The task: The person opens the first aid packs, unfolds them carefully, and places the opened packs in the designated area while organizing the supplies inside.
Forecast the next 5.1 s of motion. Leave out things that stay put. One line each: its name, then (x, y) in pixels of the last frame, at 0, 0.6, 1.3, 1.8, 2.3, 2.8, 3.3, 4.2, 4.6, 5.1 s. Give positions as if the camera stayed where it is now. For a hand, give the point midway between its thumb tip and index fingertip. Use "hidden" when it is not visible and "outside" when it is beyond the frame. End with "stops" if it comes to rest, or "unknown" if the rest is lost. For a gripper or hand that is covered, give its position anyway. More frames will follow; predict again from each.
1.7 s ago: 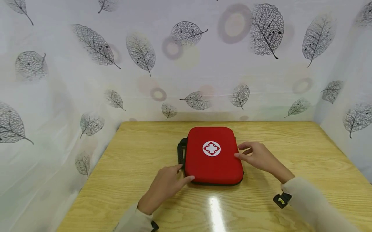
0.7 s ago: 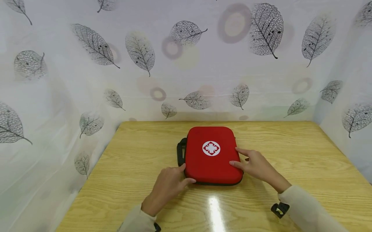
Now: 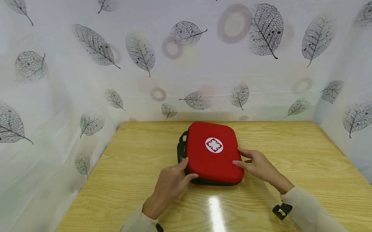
red first aid case: (213, 153) (214, 151) (216, 150) (218, 150) (219, 149) (222, 150) (225, 150) (229, 152) (232, 152) (228, 153)
left hand: (193, 168) (200, 161) (208, 157) (216, 155) (223, 155) (232, 154) (228, 155) (185, 160) (186, 163) (179, 164)
right hand: (235, 156) (238, 156) (243, 149) (227, 148) (221, 149) (229, 147) (237, 145) (261, 140) (274, 140) (279, 141)

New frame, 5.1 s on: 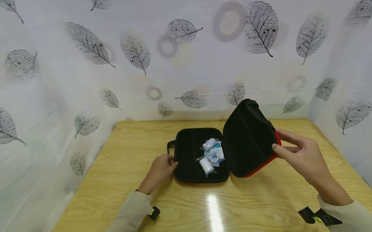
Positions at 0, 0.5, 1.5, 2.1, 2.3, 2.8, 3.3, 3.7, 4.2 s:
red first aid case: (224, 151) (218, 150) (210, 151) stops
left hand: (176, 163) (168, 161) (159, 158) stops
right hand: (275, 138) (274, 142) (271, 167) (271, 168) (272, 165) (257, 150) (230, 143) (214, 147) (203, 150)

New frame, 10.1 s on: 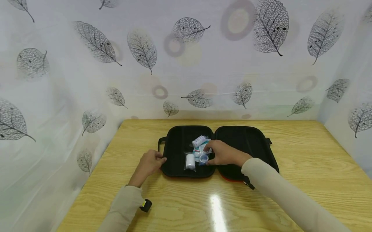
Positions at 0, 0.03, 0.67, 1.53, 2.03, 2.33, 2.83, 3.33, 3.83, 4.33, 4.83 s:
small tape roll in clear wrapper: (203, 158) (203, 158) (204, 158) (209, 150) (221, 146) (231, 145) (247, 142) (254, 139) stops
right hand: (205, 158) (205, 158) (205, 159) (210, 151) (222, 147) (232, 145) (247, 143) (255, 140) stops

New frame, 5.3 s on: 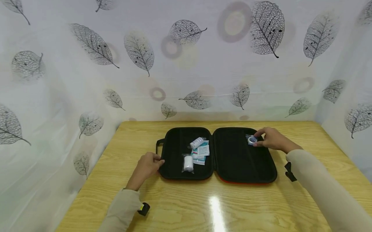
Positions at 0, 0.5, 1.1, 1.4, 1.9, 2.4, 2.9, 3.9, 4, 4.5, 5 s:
small tape roll in clear wrapper: (252, 140) (251, 141) (250, 141) (249, 141) (249, 142) (250, 142) (247, 142) (244, 141) (244, 141) (244, 141) hidden
right hand: (253, 141) (253, 142) (250, 143) (249, 143) (247, 143) (252, 143) (249, 144) (247, 142) (247, 141) (244, 139) (230, 143)

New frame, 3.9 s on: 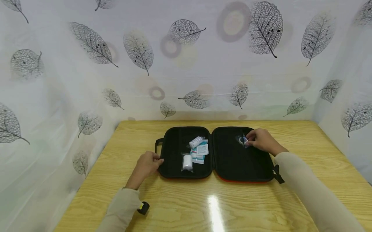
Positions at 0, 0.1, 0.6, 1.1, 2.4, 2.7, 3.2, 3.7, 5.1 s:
wrapped white bandage roll: (187, 162) (187, 162) (187, 162) (187, 162) (187, 162) (187, 162) (187, 162) (188, 160) (236, 140)
right hand: (246, 141) (246, 141) (243, 139) (229, 143) (191, 160) (188, 161) (188, 163) (189, 162) (239, 142)

